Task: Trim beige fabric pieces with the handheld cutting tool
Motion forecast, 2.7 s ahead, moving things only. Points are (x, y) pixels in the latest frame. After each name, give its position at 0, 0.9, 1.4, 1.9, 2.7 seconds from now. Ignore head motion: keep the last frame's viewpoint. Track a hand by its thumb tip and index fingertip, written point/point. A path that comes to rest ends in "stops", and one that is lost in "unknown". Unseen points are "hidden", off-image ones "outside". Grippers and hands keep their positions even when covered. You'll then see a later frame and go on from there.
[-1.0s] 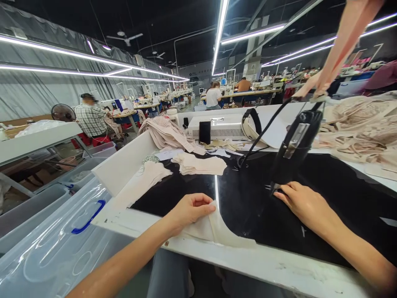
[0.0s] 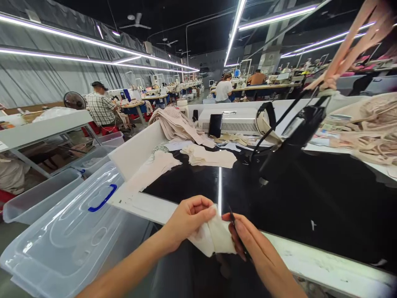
beige fabric piece: (214, 236) (209, 242) (210, 244) (208, 245) (198, 247)
left hand: (225, 208)/(214, 213) (224, 212)/(213, 219) (224, 214)/(212, 222) (225, 217)/(212, 223) (220, 227)/(212, 231)

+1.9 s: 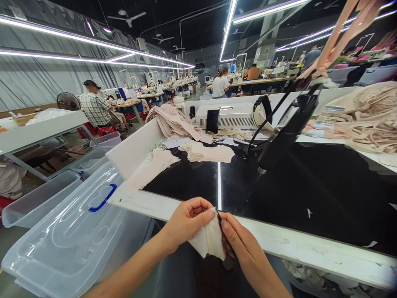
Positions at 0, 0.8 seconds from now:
beige fabric piece: (210, 238) (200, 241)
left hand: (225, 210)/(212, 217) (221, 220)/(213, 225)
right hand: (220, 216)/(211, 231) (222, 225)/(212, 233)

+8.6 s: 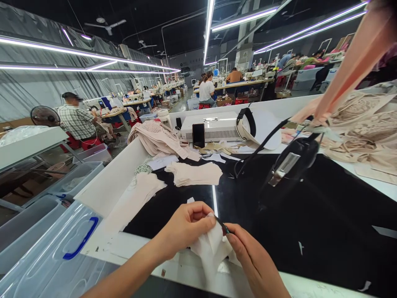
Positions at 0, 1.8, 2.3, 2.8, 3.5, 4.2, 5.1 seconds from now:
teal and black thread snips: (225, 228) (292, 236) stops
beige fabric piece: (209, 233) (209, 233) (209, 233) (209, 233) (209, 233) (217, 238) (163, 267)
beige fabric piece: (210, 247) (214, 276) (191, 255) (192, 188) (199, 177) (195, 174) (195, 174)
left hand: (229, 218)/(213, 224) (200, 228)/(194, 243) (188, 247)/(193, 253) (182, 180)/(180, 187) (187, 169)/(185, 170) (195, 204)/(193, 201) (132, 276)/(128, 269)

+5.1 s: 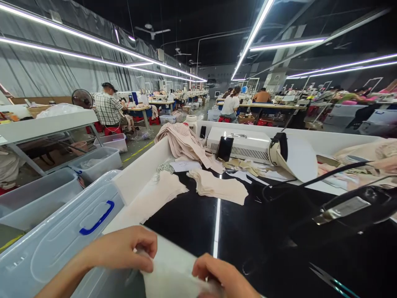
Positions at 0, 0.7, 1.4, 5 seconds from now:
beige fabric piece: (174, 272) (219, 187) (217, 188) hidden
left hand: (149, 271)/(145, 262) (211, 172)/(204, 171) (203, 171)/(201, 168) (236, 229)/(224, 220)
right hand: (202, 295)/(195, 275) (235, 183)/(235, 182) (231, 186)/(227, 182) unknown

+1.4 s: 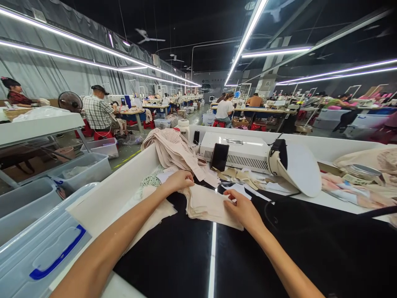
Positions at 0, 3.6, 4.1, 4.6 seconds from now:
left hand: (196, 183)/(193, 179) (236, 289)/(218, 261) outside (197, 263)/(204, 258)

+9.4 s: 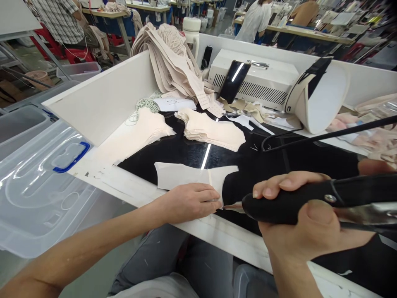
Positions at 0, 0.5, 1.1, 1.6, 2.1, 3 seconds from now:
black handheld cutting tool: hidden (332, 204) (391, 180) (388, 161) (379, 158) (380, 159)
beige fabric piece: (195, 177) (196, 177) (185, 179) (177, 181) stops
left hand: (216, 205)/(220, 205) (217, 207)/(221, 202) (215, 207)/(220, 203) (225, 192)/(226, 189) stops

